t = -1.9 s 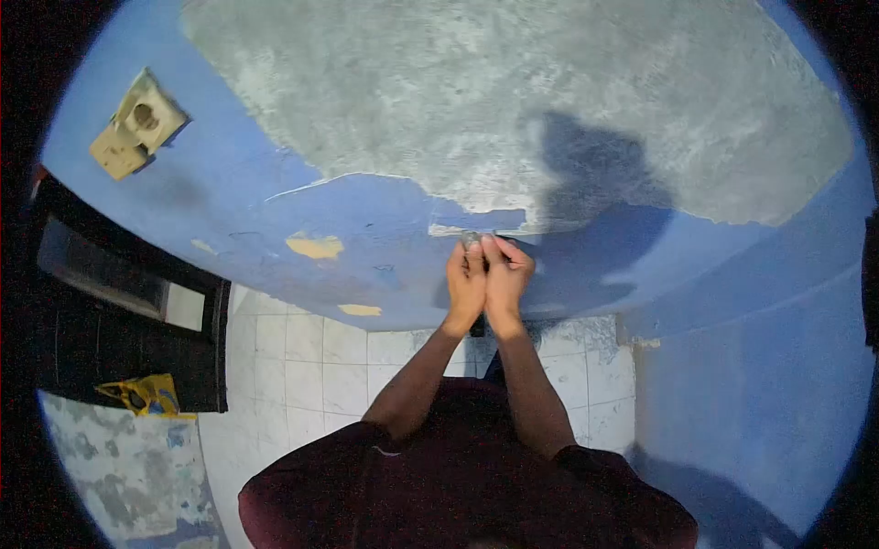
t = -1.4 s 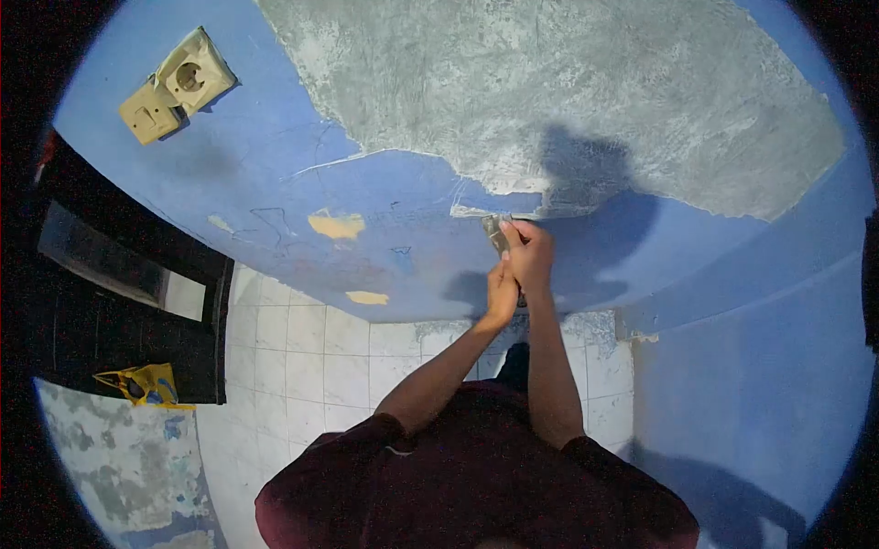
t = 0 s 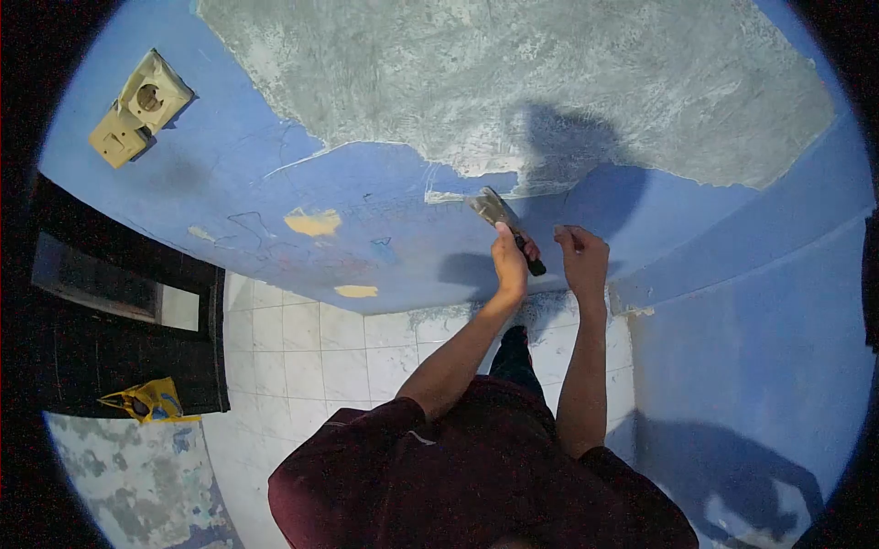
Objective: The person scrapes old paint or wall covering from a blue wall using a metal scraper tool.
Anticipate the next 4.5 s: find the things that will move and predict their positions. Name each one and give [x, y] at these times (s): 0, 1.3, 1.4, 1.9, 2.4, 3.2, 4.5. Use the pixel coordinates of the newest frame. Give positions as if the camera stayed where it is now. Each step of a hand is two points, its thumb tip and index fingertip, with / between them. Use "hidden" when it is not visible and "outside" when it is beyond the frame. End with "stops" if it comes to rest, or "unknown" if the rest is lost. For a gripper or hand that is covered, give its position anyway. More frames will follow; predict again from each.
metal paint scraper with black handle: [511, 231] [490, 243] [490, 244] [490, 247] [491, 244] [519, 243] [532, 248]
left hand: [498, 223]/[526, 244] [482, 227]/[494, 245] [483, 226]/[492, 239] [484, 227]/[491, 240] [481, 223]/[490, 236] [502, 223]/[520, 245] [518, 215]/[542, 231]
right hand: [561, 228]/[561, 230] [492, 207]/[491, 214] [492, 207]/[492, 218] [491, 205]/[494, 223] [491, 204]/[490, 216] [545, 243]/[547, 245] [516, 202]/[526, 218]

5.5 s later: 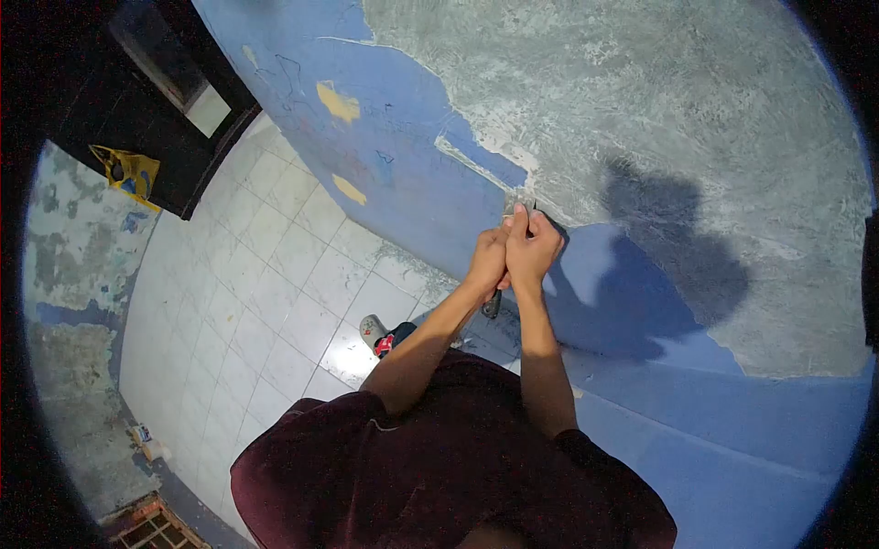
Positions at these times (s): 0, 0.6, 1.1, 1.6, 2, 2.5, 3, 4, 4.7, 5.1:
metal paint scraper with black handle: [504, 255] [502, 247] [495, 243] [514, 254] [504, 250] [488, 245] [497, 242] [486, 236] [503, 252] [500, 250]
left hand: [507, 217]/[520, 247] [503, 213]/[515, 239] [495, 206]/[511, 232] [513, 219]/[528, 246] [503, 207]/[522, 229] [498, 201]/[510, 231] [499, 200]/[518, 220] [496, 194]/[509, 224] [505, 207]/[519, 234] [505, 202]/[517, 233]
right hand: [520, 206]/[524, 228] [517, 202]/[517, 219] [509, 196]/[509, 213] [524, 205]/[528, 220] [515, 197]/[521, 220] [513, 192]/[508, 210] [510, 194]/[511, 205] [510, 190]/[507, 194] [522, 196]/[520, 214] [518, 191]/[519, 216]

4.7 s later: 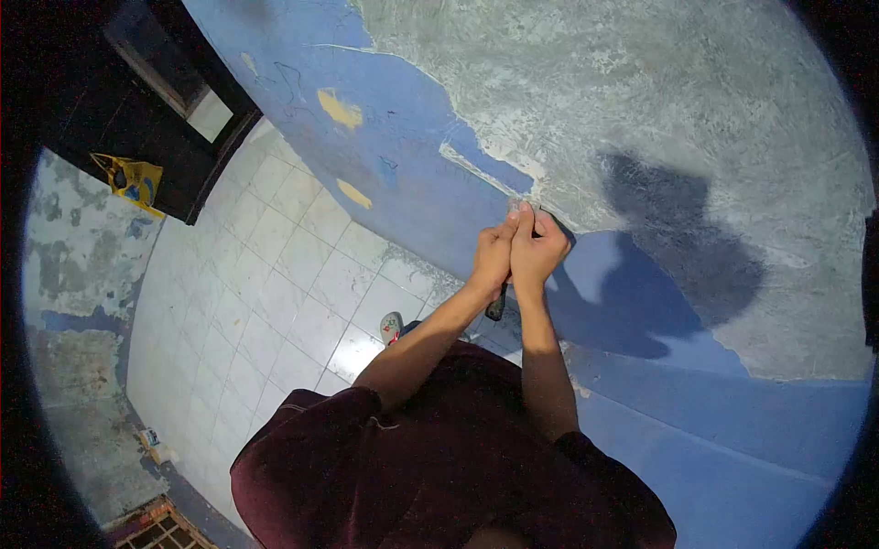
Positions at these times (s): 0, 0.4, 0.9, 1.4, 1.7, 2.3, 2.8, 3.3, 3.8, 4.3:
metal paint scraper with black handle: [510, 259] [507, 258] [509, 259] [535, 257] [526, 244] [507, 317] [572, 228] [543, 196] [584, 203] [451, 74]
left hand: [511, 214]/[526, 241] [511, 209]/[524, 240] [510, 208]/[528, 234] [519, 208]/[551, 224] [509, 213]/[532, 231] [377, 363]/[380, 359] [384, 330]/[382, 327] [331, 401]/[327, 409] [302, 402]/[308, 406] [323, 452]/[332, 456]
right hand: [528, 203]/[526, 222] [524, 199]/[526, 224] [524, 199]/[526, 224] [528, 200]/[536, 218] [532, 254]/[540, 245] [509, 331]/[515, 340] [570, 239]/[579, 251] [540, 206]/[551, 216] [573, 217]/[582, 227] [451, 83]/[468, 78]

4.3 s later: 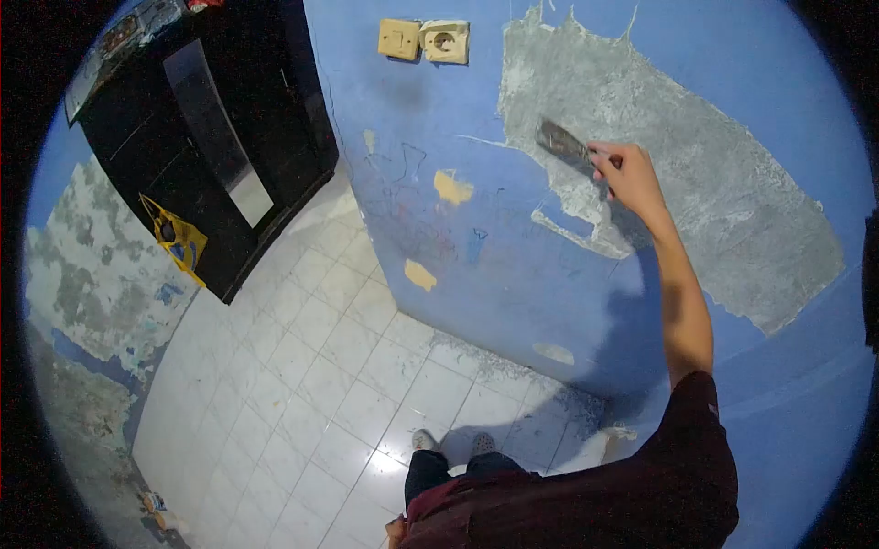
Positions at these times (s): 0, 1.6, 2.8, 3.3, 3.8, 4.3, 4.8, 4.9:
metal paint scraper with black handle: [591, 156] [531, 154] [544, 148] [535, 151] [528, 152] [530, 147] [536, 156] [532, 156]
left hand: [400, 511]/[407, 516] [368, 480]/[366, 480] [369, 391]/[368, 397] [350, 404]/[350, 408] [355, 406]/[358, 402] [354, 395]/[355, 397] [349, 389]/[350, 393] [349, 385]/[350, 391]
right hand: [595, 159]/[593, 159] [531, 154]/[543, 158] [546, 159]/[553, 156] [540, 158]/[547, 155] [531, 162]/[539, 156] [539, 152]/[548, 149] [538, 162]/[547, 157] [538, 165]/[546, 159]

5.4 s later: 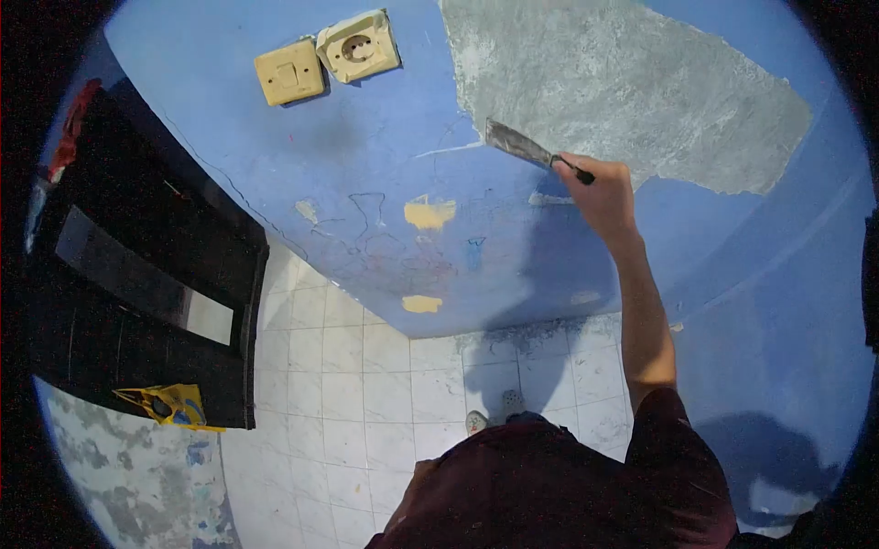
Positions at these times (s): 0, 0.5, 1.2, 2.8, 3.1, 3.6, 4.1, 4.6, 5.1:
metal paint scraper with black handle: [548, 159] [537, 156] [572, 248] [699, 177] [709, 180] [705, 201] [606, 160] [534, 211] [536, 191]
left hand: [439, 457]/[436, 458] [441, 459]/[439, 457] [437, 469]/[434, 465] [459, 442]/[458, 447] [465, 452]/[464, 448] [463, 439]/[466, 445] [472, 411]/[472, 419] [497, 191]/[516, 194] [510, 163]/[529, 165]
right hand: [557, 167]/[559, 155] [548, 165]/[556, 154] [589, 249]/[596, 238] [749, 185]/[720, 196] [748, 187]/[725, 198] [748, 218]/[719, 225] [680, 156]/[667, 173] [603, 221]/[592, 227] [541, 146]/[546, 149]

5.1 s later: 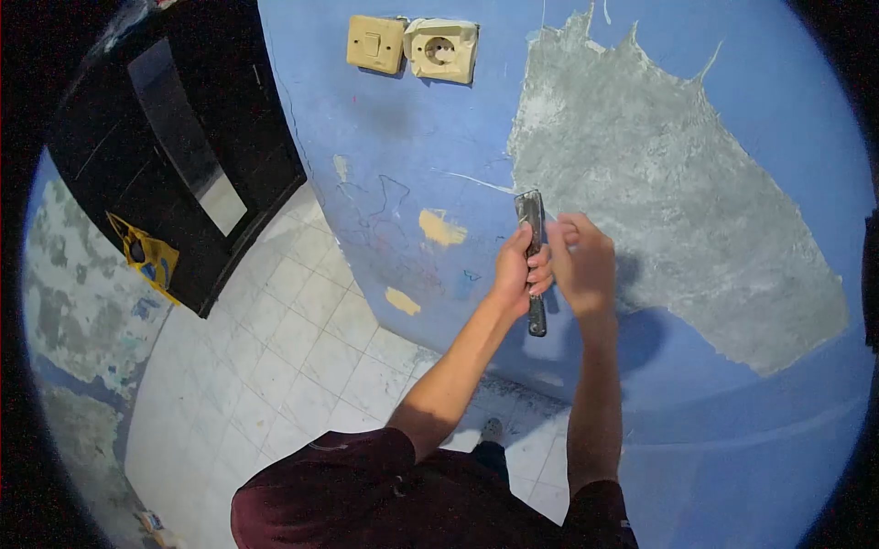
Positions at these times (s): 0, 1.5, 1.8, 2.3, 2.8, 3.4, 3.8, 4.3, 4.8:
metal paint scraper with black handle: [534, 262] [532, 251] [529, 249] [539, 248] [543, 242] [537, 248] [535, 243] [544, 247] [533, 244]
left hand: [525, 223]/[541, 235] [526, 219]/[539, 224] [526, 222]/[530, 223] [531, 215]/[540, 225] [532, 208]/[542, 216] [529, 217]/[535, 230] [523, 210]/[537, 223] [538, 242]/[553, 247] [532, 241]/[554, 248]
right hand: [557, 224]/[562, 229] [528, 188]/[540, 207] [520, 182]/[532, 198] [528, 193]/[540, 207] [526, 182]/[538, 195] [518, 184]/[530, 192] [520, 185]/[531, 195] [529, 189]/[540, 204] [517, 188]/[526, 199]

